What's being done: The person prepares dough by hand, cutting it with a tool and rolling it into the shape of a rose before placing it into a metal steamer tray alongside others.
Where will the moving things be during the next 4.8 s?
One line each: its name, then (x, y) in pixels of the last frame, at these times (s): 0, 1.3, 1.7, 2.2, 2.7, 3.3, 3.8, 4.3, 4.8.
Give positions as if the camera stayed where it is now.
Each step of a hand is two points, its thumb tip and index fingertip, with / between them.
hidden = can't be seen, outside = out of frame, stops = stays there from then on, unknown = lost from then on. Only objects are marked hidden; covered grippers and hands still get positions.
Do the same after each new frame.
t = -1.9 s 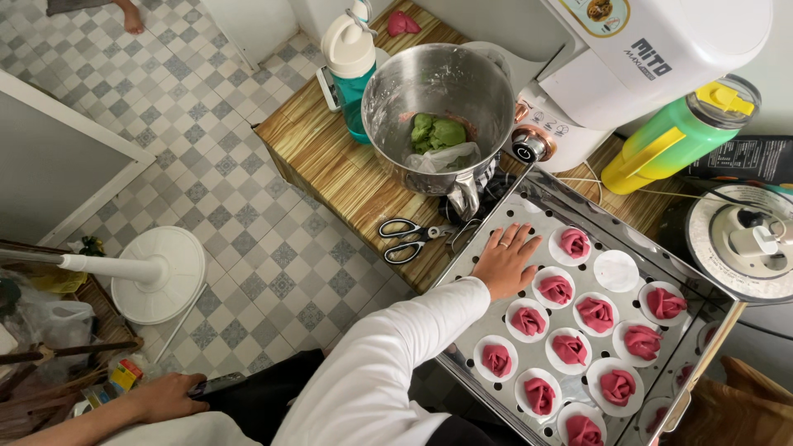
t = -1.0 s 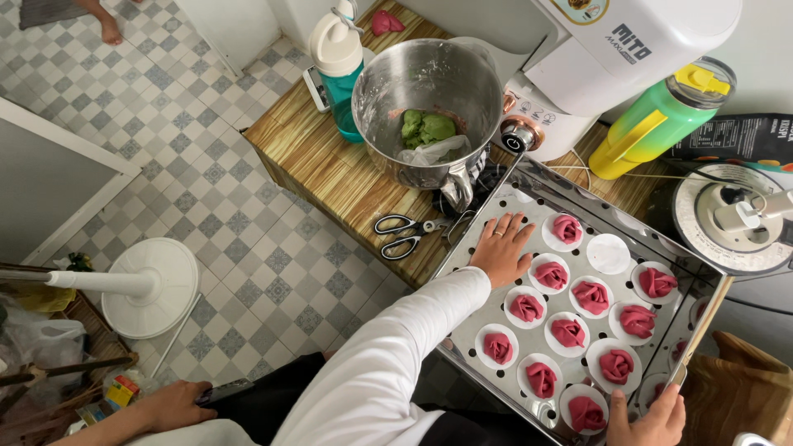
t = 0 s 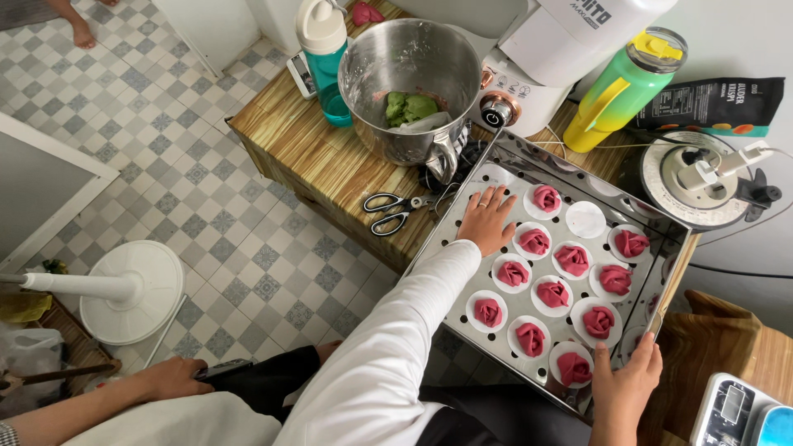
right hand: (601, 346)/(652, 335) (603, 341)/(658, 322) (640, 269)/(671, 255) (639, 259)/(652, 236) (614, 234)/(597, 221) (592, 238)/(580, 228) (588, 229)/(588, 225) (593, 221)/(590, 231) (595, 218)/(591, 226)

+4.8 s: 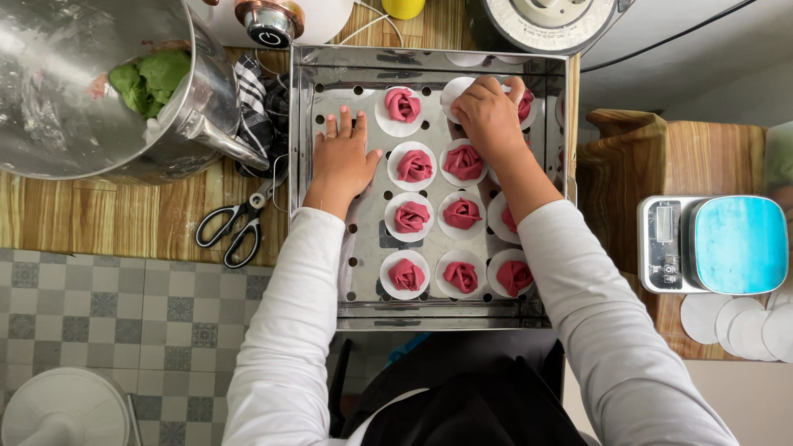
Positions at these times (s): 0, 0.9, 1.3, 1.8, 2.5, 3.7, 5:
left hand: (378, 150)/(360, 114) (385, 158)/(359, 110) (385, 161)/(358, 112) (385, 161)/(359, 113) (381, 164)/(357, 117) (384, 160)/(361, 112) (388, 159)/(386, 125)
right hand: (461, 104)/(461, 116) (457, 106)/(457, 113) (453, 109)/(452, 116) (454, 109)/(453, 115) (453, 115)/(452, 107) (508, 102)/(503, 93) (554, 148)/(567, 129)

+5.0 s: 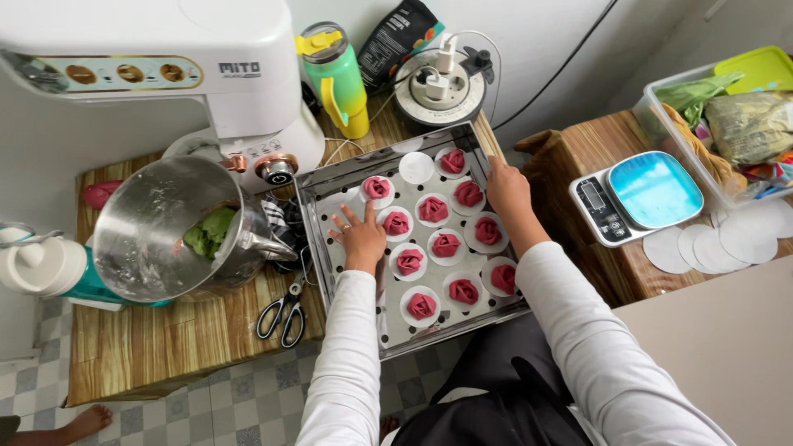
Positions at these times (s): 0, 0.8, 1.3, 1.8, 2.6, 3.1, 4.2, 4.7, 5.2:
left hand: (377, 226)/(369, 204) (377, 226)/(357, 204) (342, 267)/(318, 243) (328, 280)/(318, 248) (338, 269)/(329, 246) (344, 271)/(335, 251) (347, 267)/(338, 251) (344, 269)/(339, 248) (425, 268)/(420, 251)
right hand: (488, 176)/(491, 161) (490, 174)/(492, 160) (492, 174)/(493, 162) (493, 179)/(491, 162) outside (780, 312)/outside outside outside (787, 305)/outside

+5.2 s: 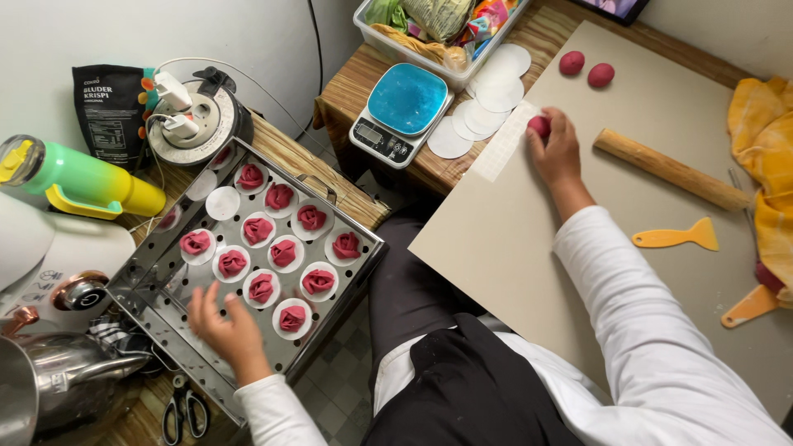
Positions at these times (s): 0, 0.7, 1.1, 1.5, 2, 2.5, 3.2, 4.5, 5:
pink dough ball: (539, 128) (547, 211) (526, 223) (532, 228) (531, 229) (535, 226) (533, 227) (521, 230) (536, 223)
left hand: (230, 296)/(220, 283) (535, 233)/(525, 206) (538, 227)/(527, 210) (537, 232)/(532, 215) (533, 239)/(528, 208) (540, 233)/(533, 222) (532, 228)/(529, 224) (533, 229)/(524, 224) (538, 233)/(531, 216)
right hand: (531, 132)/(544, 112) (538, 216)/(557, 197) (521, 240)/(533, 209) (534, 230)/(531, 209) (536, 225)/(532, 218) (540, 224)/(537, 218) (534, 225)/(528, 221) (519, 233)/(522, 234) (538, 221)/(537, 222)

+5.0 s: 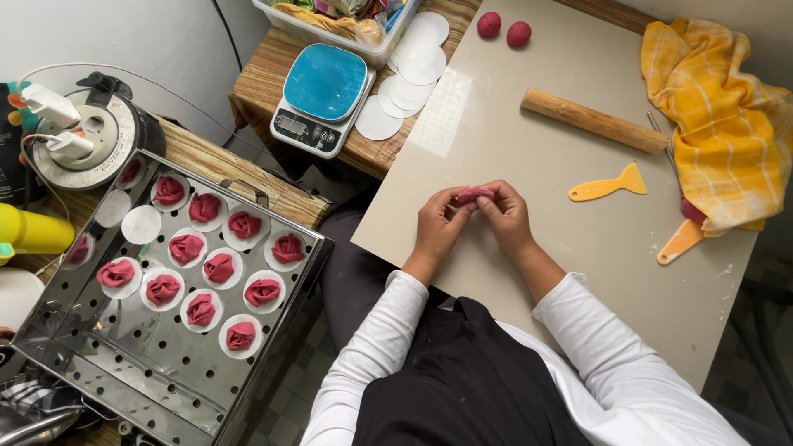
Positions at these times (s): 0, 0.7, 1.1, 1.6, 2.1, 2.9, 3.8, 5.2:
pink dough ball: (472, 196) (473, 200) (476, 209) (476, 209) (470, 206) (473, 212) (477, 208) (467, 206)
left hand: (477, 205)/(469, 189) (483, 210)/(472, 209) (485, 218)/(470, 222) (486, 208)/(473, 222) (476, 205)/(471, 210) (472, 203)/(470, 218) (480, 215)/(472, 217) (475, 204)/(472, 210)
right hand: (474, 193)/(474, 194) (483, 193)/(482, 202) (481, 193)/(474, 208) (478, 194)/(473, 205) (478, 195)/(468, 200) (482, 192)/(468, 209) (477, 194)/(473, 207) (474, 201)/(463, 187)

